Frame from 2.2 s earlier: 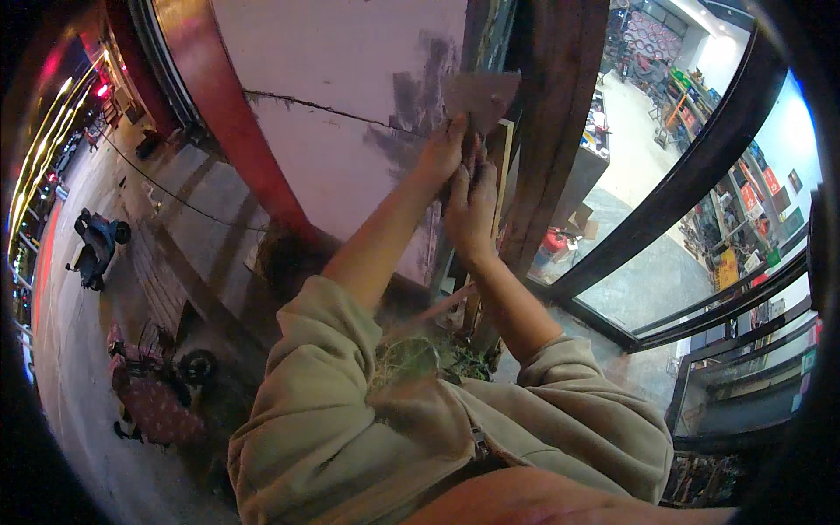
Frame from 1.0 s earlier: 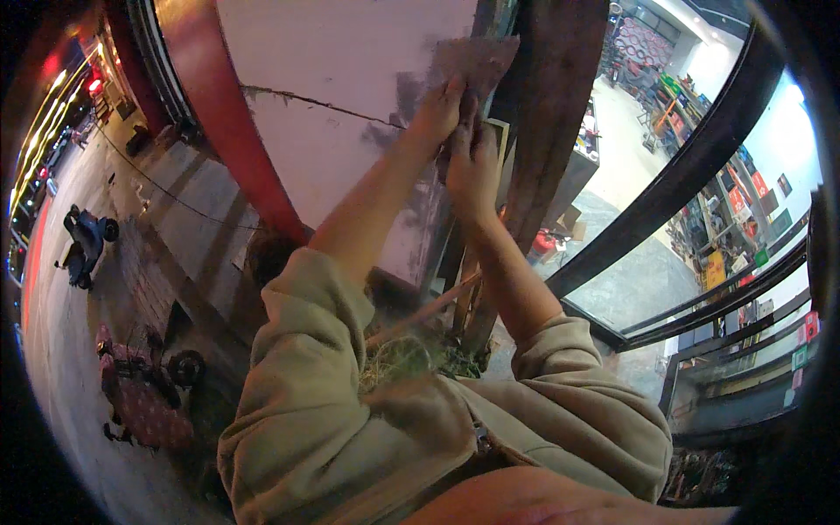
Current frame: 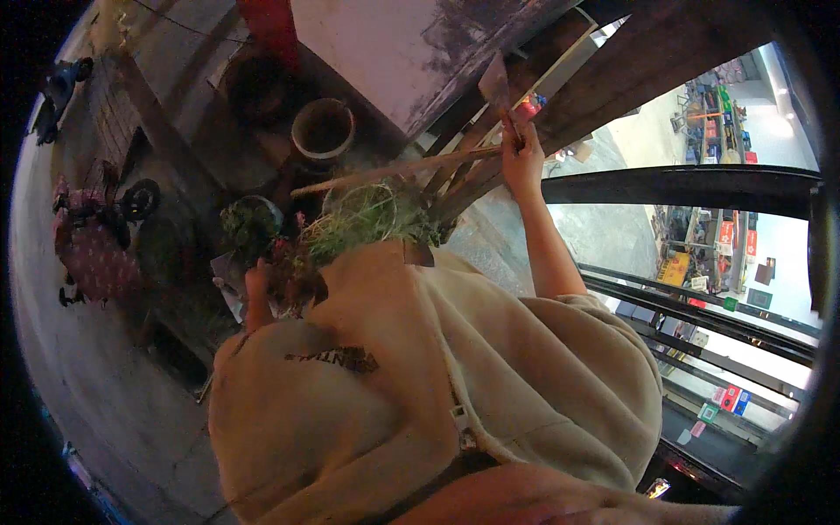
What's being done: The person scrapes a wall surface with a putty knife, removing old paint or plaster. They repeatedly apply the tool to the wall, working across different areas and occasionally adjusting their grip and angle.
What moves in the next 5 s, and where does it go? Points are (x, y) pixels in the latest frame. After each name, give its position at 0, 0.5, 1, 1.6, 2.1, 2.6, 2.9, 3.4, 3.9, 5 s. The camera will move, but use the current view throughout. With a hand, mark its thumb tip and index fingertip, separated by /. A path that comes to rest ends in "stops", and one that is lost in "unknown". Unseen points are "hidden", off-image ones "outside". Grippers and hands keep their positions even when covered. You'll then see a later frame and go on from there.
wide metal putty knife: (499, 92) (471, 58) (459, 50) (465, 41) (448, 12) outside outside outside outside outside
left hand: (271, 264)/(262, 269) (266, 272)/(272, 277) (279, 276)/(277, 279) (274, 291)/(276, 294) (274, 274)/(281, 283) (287, 259)/(293, 264) (294, 221)/(301, 230) (287, 233)/(283, 238) (284, 229)/(285, 230) (282, 237)/(285, 235)
right hand: (510, 133)/(512, 117) (479, 99)/(484, 83) (466, 91)/(464, 81) (472, 74)/(469, 66) (457, 40)/(455, 28) outside (483, 18)/(480, 10) outside (493, 6)/(492, 0) outside

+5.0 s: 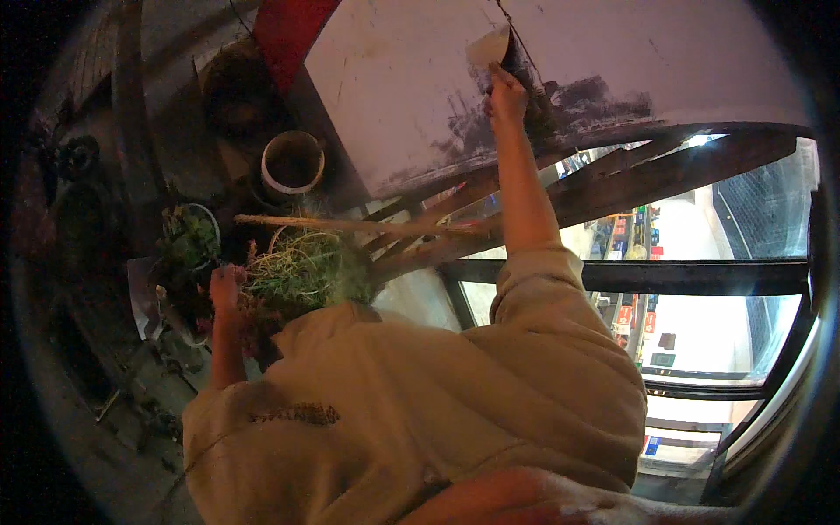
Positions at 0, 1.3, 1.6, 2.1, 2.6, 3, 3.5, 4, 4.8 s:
wide metal putty knife: (492, 55) (470, 20) (497, 67) (460, 24) (453, 62) (499, 45) (507, 78) (421, 81) (473, 92)
left hand: (229, 266)/(230, 265) (219, 282)/(220, 282) (224, 293)/(222, 297) (232, 294)/(234, 296) (252, 297)/(253, 297) (244, 308)/(251, 306) (255, 306)/(263, 305) (268, 302)/(270, 303) (263, 288)/(268, 285)
right hand: (494, 77)/(493, 78) (476, 33)/(474, 32) (502, 86)/(502, 82) (473, 35)/(472, 36) (466, 63)/(473, 58) (530, 55)/(514, 49) (527, 85)/(520, 82) (445, 85)/(428, 83) (500, 92)/(475, 90)

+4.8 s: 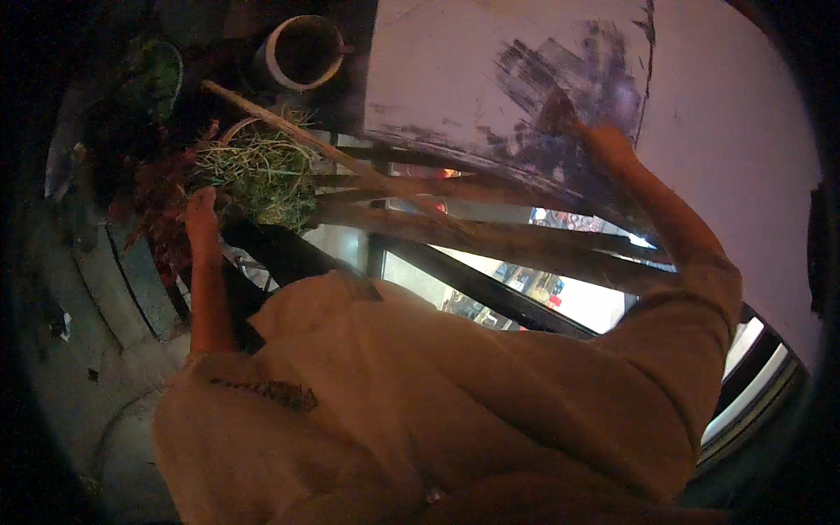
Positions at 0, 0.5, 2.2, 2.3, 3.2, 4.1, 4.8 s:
wide metal putty knife: (562, 118) (498, 82) (485, 173) (487, 168) (493, 119) (475, 148) (465, 143)
left hand: (212, 186)/(218, 183) (215, 200)/(220, 200) (484, 193)/(470, 176) (482, 190)/(469, 173) (475, 161)/(469, 136) (458, 174)/(453, 140) (455, 174)/(444, 142)
right hand: (585, 137)/(565, 118) (515, 96)/(503, 88) (471, 211)/(478, 204) (471, 205)/(478, 198) (455, 160)/(464, 157) (448, 176)/(455, 171) (440, 184)/(441, 174)

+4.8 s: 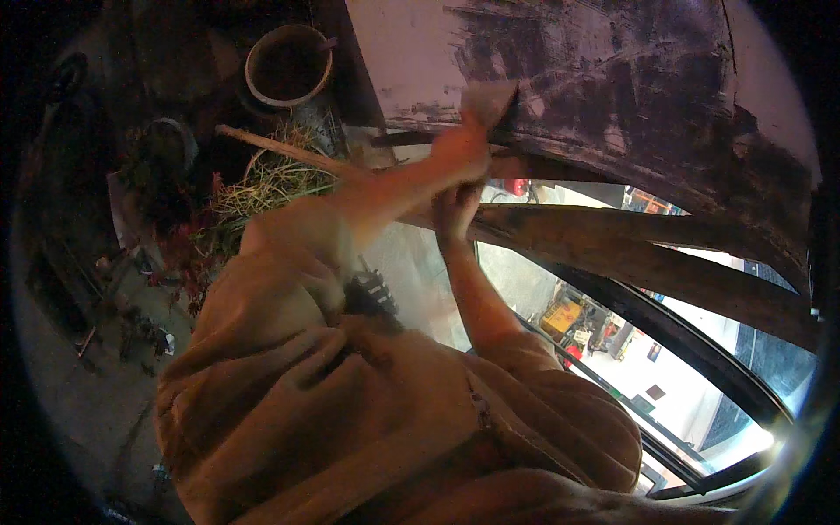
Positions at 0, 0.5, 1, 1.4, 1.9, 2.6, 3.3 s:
wide metal putty knife: (484, 112) (486, 136) (476, 129) (466, 121) (451, 78) (466, 78) (463, 50)
left hand: (481, 158)/(458, 117) (478, 177)/(460, 136) (471, 166)/(454, 133) (466, 160)/(451, 130) (450, 129)/(435, 100) (472, 120)/(457, 94) (456, 75)/(453, 65)
right hand: (459, 180)/(464, 162) (463, 191)/(474, 177) (459, 187)/(461, 173) (445, 179)/(453, 171) (424, 143)/(438, 131) (442, 134)/(456, 124) (660, 206)/(661, 199)

